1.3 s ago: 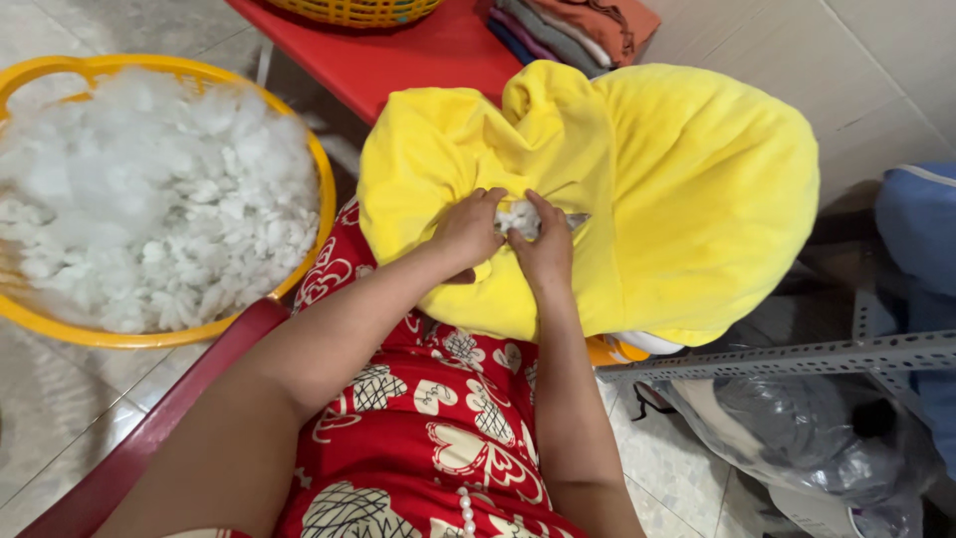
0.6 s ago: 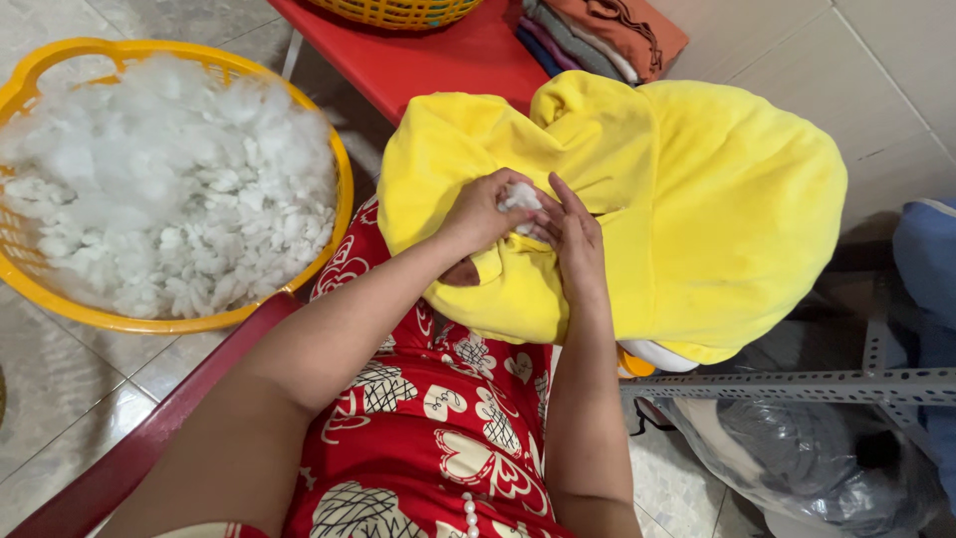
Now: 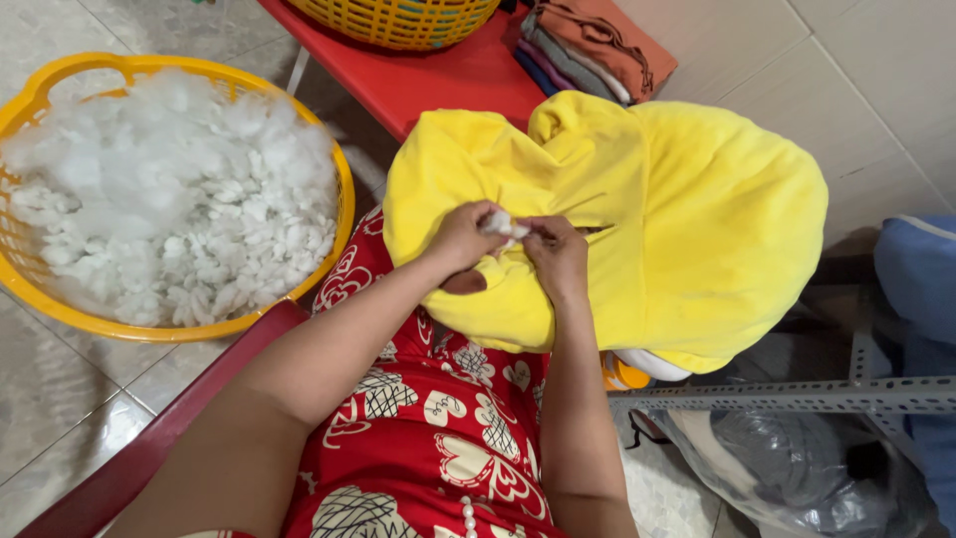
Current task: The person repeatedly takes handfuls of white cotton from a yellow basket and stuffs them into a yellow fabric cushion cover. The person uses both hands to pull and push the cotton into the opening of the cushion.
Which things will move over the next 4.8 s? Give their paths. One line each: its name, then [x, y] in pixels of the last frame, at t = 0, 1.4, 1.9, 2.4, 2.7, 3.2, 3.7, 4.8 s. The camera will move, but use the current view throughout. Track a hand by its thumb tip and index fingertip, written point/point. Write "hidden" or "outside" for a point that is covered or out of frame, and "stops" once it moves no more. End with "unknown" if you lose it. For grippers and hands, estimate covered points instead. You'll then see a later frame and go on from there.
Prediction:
yellow plush cushion cover: [612, 232] [616, 235] [621, 247] [622, 248] [629, 239] [632, 238] [625, 234] [625, 234]
white cotton tuft: [505, 226] [489, 225] [265, 198] hidden hidden hidden hidden hidden
white cotton tuft: hidden hidden [536, 239] [532, 246] [541, 245] [527, 242] [531, 244] [515, 244]
left hand: [506, 242]/[504, 221] [488, 225]/[493, 217] [287, 203]/[272, 185] [264, 200]/[237, 179] [501, 232]/[506, 208] [532, 251]/[526, 230] [508, 240]/[506, 229] [505, 245]/[505, 234]
right hand: [527, 241]/[527, 223] [524, 248]/[529, 238] [526, 245]/[540, 212] [521, 257]/[537, 228] [534, 256]/[549, 226] [538, 248]/[541, 230] [573, 246]/[572, 235] [524, 252]/[527, 229]

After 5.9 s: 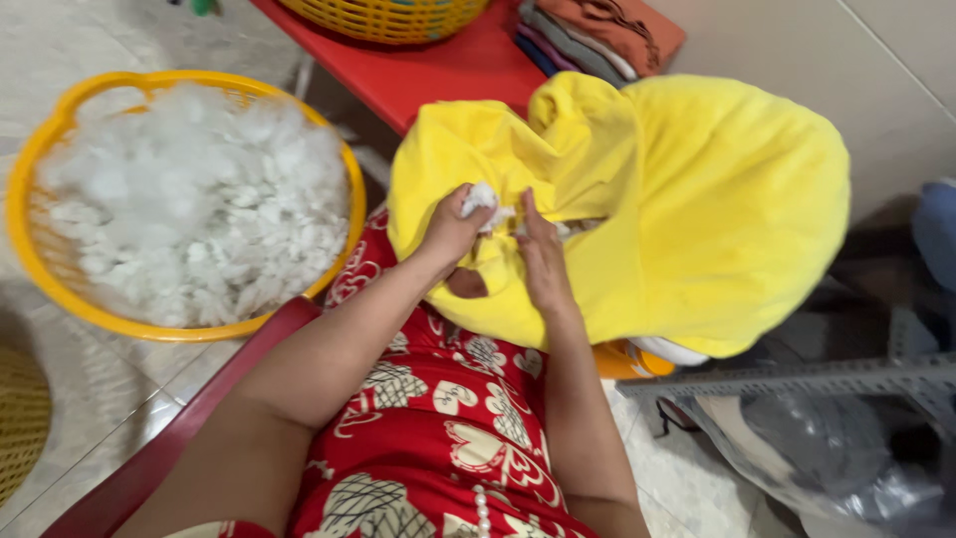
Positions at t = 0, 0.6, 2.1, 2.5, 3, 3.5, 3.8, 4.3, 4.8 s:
yellow plush cushion cover: [624, 214] [603, 228] [652, 239] [643, 226] [633, 229] [631, 239] stops
white cotton tuft: [482, 203] [268, 196] hidden hidden hidden hidden hidden hidden hidden
white cotton tuft: hidden hidden [573, 228] [585, 229] [589, 233] [534, 187] [364, 187] hidden hidden
left hand: [496, 206]/[496, 193] [280, 195]/[254, 183] [477, 198]/[479, 161] [557, 271]/[568, 221] [533, 280]/[541, 249] [531, 227]/[526, 182] [381, 220]/[381, 179] [265, 282]/[233, 225] [262, 271]/[260, 249]
right hand: [526, 236]/[532, 194] [529, 255]/[533, 213] [580, 244]/[580, 232] [609, 240]/[611, 228] [581, 239]/[583, 227] [526, 206]/[526, 185] [373, 210]/[365, 187] [290, 284]/[279, 236] [303, 302]/[296, 273]

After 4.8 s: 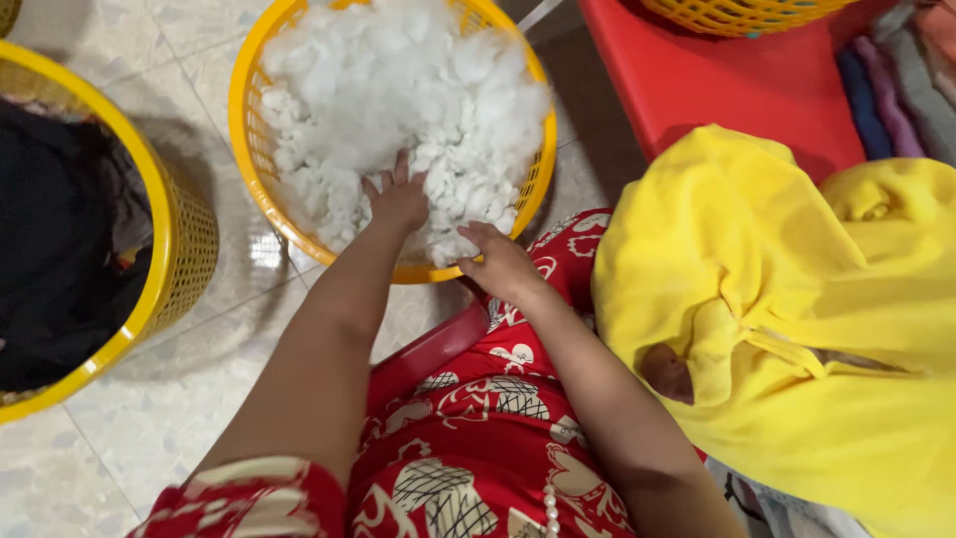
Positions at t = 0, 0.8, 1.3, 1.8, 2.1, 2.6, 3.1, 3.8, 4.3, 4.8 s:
yellow plush cushion cover: [799, 321] [812, 309] [825, 299] [819, 299] [816, 293] [818, 307] [830, 287] [826, 290] [848, 298] [825, 289]
left hand: [419, 196]/[423, 172] [814, 397]/[824, 382] [734, 345]/[782, 273] [708, 349]/[756, 294] [717, 356]/[764, 297] [721, 409]/[777, 333] [741, 319]/[741, 305] [740, 385]/[774, 321] [789, 363]/[865, 327] [823, 336]/[823, 332]
right hand: [461, 263]/[461, 228] [728, 375]/[733, 371] [788, 374]/[819, 350] [717, 340]/[729, 325] [787, 347]/[796, 337] [789, 429]/[807, 400] [776, 361]/[826, 322] [727, 380]/[790, 330] [840, 396]/[903, 360] [881, 390]/[897, 379]

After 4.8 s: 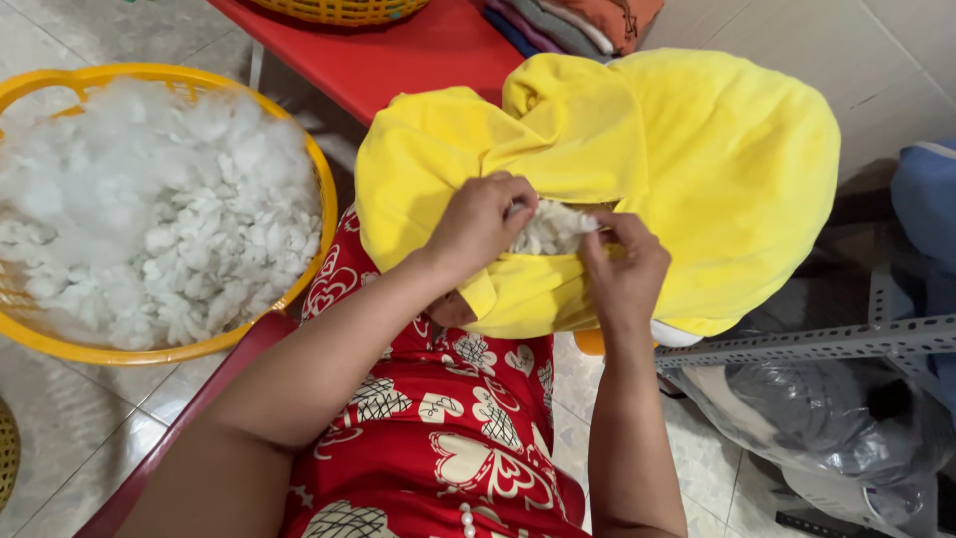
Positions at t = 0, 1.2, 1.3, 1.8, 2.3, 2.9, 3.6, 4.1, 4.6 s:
white cotton tuft: [556, 221] [523, 219] [521, 215] [474, 170] [487, 208] [502, 229] [462, 197] [194, 203] hidden
left hand: [531, 213]/[531, 211] [523, 220]/[516, 217] [525, 221]/[519, 219] [482, 176]/[471, 176] [501, 218]/[514, 200] [500, 245]/[506, 223] [482, 205]/[481, 201] [226, 196]/[219, 194] [289, 181]/[276, 157]
right hand: [592, 232]/[595, 218] [538, 248]/[551, 203] [534, 242]/[537, 203] [566, 228]/[572, 204] [540, 238]/[550, 194] [517, 250]/[526, 224] [543, 234]/[545, 209] [367, 245]/[355, 217] [521, 217]/[521, 194]

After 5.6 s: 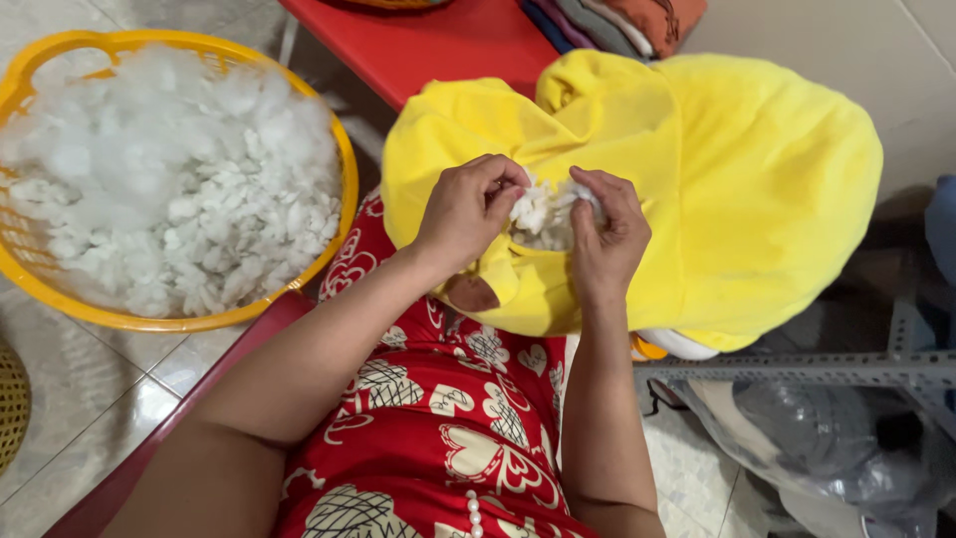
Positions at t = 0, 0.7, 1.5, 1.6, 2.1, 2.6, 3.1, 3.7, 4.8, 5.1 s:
white cotton tuft: [550, 203] [284, 179] hidden hidden hidden hidden hidden hidden hidden hidden
pile of white cotton: [176, 182] [176, 182] [159, 217] [173, 208] [206, 205] [201, 211] [218, 213] [249, 238] [252, 235] [241, 252]
left hand: [521, 191]/[523, 184] [259, 168]/[255, 162] [260, 260]/[258, 234] [259, 281]/[257, 264] [172, 285]/[108, 266] [276, 270]/[205, 220] [260, 289]/[263, 257] [156, 280]/[153, 265] [233, 233]/[224, 193] [188, 272]/[185, 265]
right hand: [584, 203]/[579, 172] [293, 175]/[273, 146] [320, 177]/[300, 134] [301, 210]/[286, 169] [310, 308]/[296, 280] [301, 299]/[292, 261] [291, 285]/[247, 240] [275, 240]/[258, 202] [291, 268]/[256, 226] [296, 271]/[284, 232]

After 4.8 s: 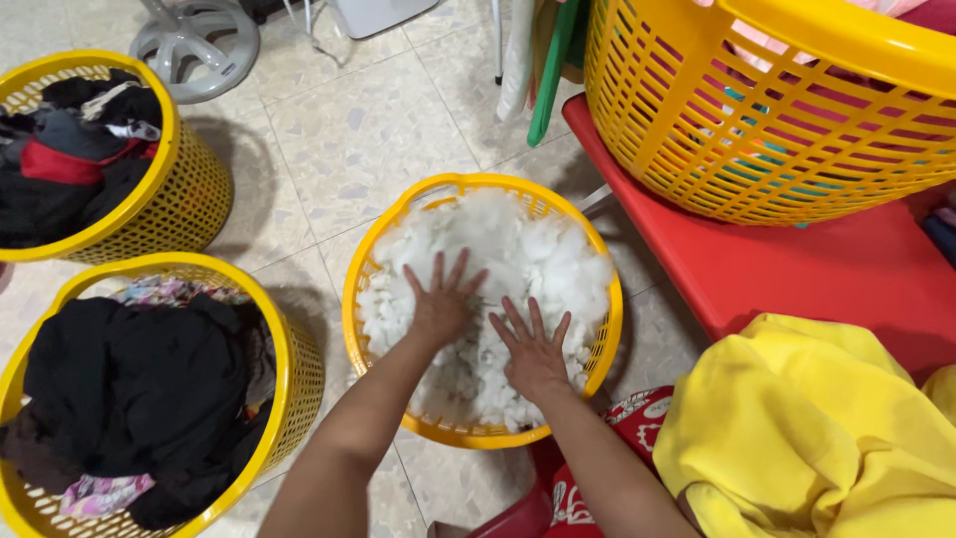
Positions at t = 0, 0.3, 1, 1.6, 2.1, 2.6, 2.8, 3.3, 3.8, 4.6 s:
yellow plush cushion cover: [814, 441] [814, 441] [814, 441] [814, 441] [814, 441] [814, 441] [814, 441] [814, 441] [814, 441] outside
pile of white cotton: [485, 306] [468, 307] [473, 305] [483, 299] [471, 289] [465, 279] [461, 291] [476, 277] [459, 276] [507, 376]
left hand: [474, 310]/[480, 271] [425, 318]/[424, 306] [477, 413]/[482, 366] [477, 410]/[470, 404] [525, 350]/[511, 300] [541, 336]/[545, 296] [529, 343]/[529, 307] [444, 293]/[454, 276] [441, 324]/[458, 291] outside
right hand: [512, 368]/[497, 315] [514, 366]/[516, 320] [519, 357]/[499, 325] [532, 405]/[524, 388] [532, 426]/[524, 399] [527, 428]/[518, 400] [527, 426]/[516, 398] [534, 427]/[524, 398] [535, 441]/[512, 409] outside

